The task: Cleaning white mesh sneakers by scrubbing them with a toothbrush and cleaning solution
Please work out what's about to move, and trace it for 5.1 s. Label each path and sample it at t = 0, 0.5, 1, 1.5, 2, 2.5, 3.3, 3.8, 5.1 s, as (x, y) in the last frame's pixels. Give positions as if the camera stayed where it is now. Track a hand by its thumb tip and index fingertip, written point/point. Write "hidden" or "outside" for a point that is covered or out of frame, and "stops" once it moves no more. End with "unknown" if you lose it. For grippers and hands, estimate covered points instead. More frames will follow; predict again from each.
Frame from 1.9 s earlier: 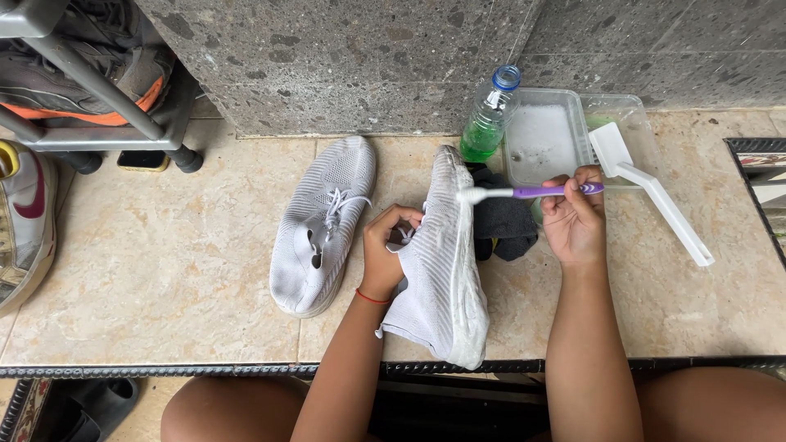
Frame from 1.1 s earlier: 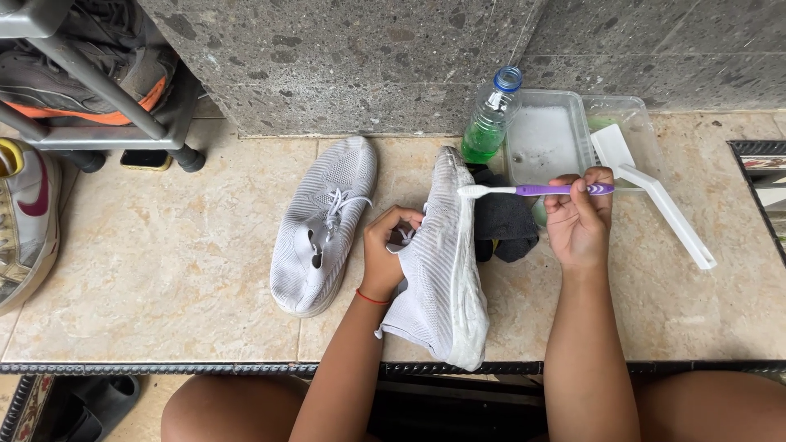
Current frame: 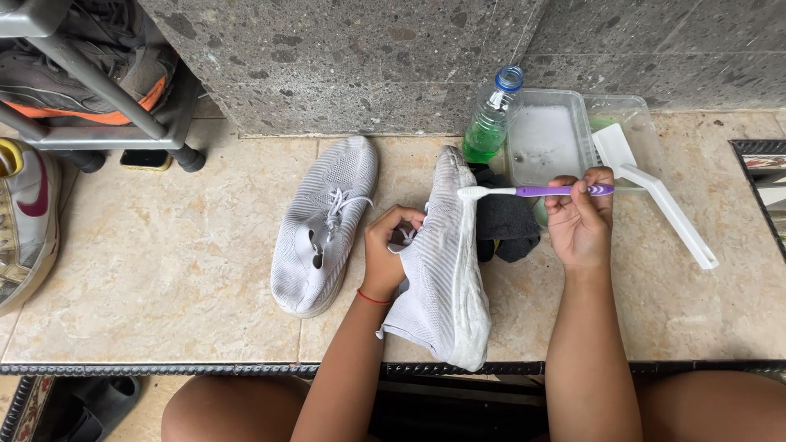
purple and white toothbrush: (536, 190) (534, 198) (536, 207) (530, 185) (529, 174) (578, 183) (649, 209) (642, 220) (548, 184)
left hand: (438, 232)/(425, 221) (438, 232)/(425, 220) (437, 232)/(425, 220) (438, 233)/(425, 221) (439, 231)/(426, 219) (430, 231)/(427, 226) (431, 232)/(428, 227) (431, 232)/(428, 229) (449, 250)/(443, 198)
right hand: (583, 183)/(590, 184) (579, 184)/(586, 187) (578, 188)/(586, 190) (574, 175)/(578, 177) (575, 171)/(580, 179) (604, 177)/(613, 188) (716, 220)/(741, 212) (705, 211)/(722, 202) (600, 171)/(598, 177)

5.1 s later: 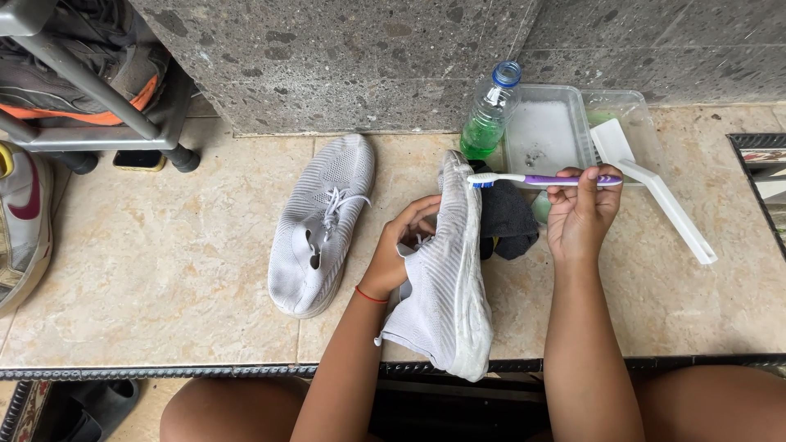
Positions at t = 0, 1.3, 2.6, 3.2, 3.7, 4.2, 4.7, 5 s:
white mesh sneaker: (447, 273) (448, 274) (453, 274) (450, 275) (445, 274) (432, 266) stops
purple and white toothbrush: (545, 180) (546, 190) (538, 174) (547, 176) (539, 193) (526, 198) (517, 193) (519, 187)
left hand: (447, 249)/(440, 196) (448, 249)/(444, 202) (444, 236)/(439, 215) (438, 235)/(438, 219) (436, 233)/(429, 217) (421, 223)/(417, 212) stops
right hand: (597, 167)/(596, 173) (594, 169)/(598, 179) (587, 153)/(592, 163) (597, 162)/(602, 169) (589, 169)/(593, 176) (574, 178)/(581, 181) (563, 178)/(570, 180) (566, 176)/(572, 180)

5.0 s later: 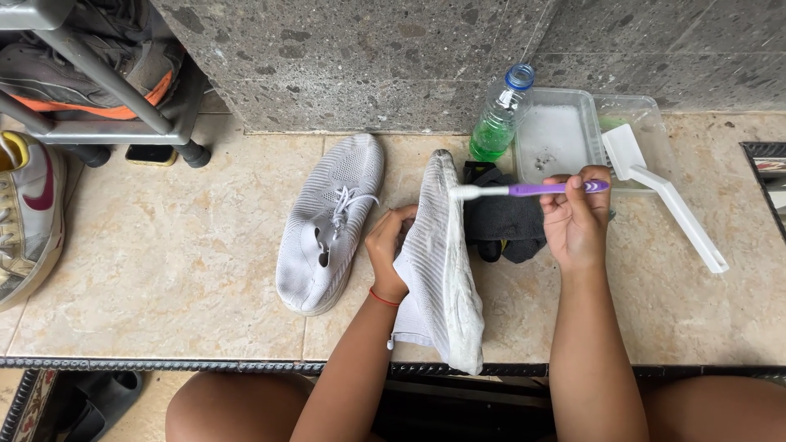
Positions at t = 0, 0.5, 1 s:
purple and white toothbrush: (528, 189) (518, 206) (505, 223)
right hand: (577, 179)/(582, 183) (560, 182)/(568, 184) (541, 190)/(554, 189)

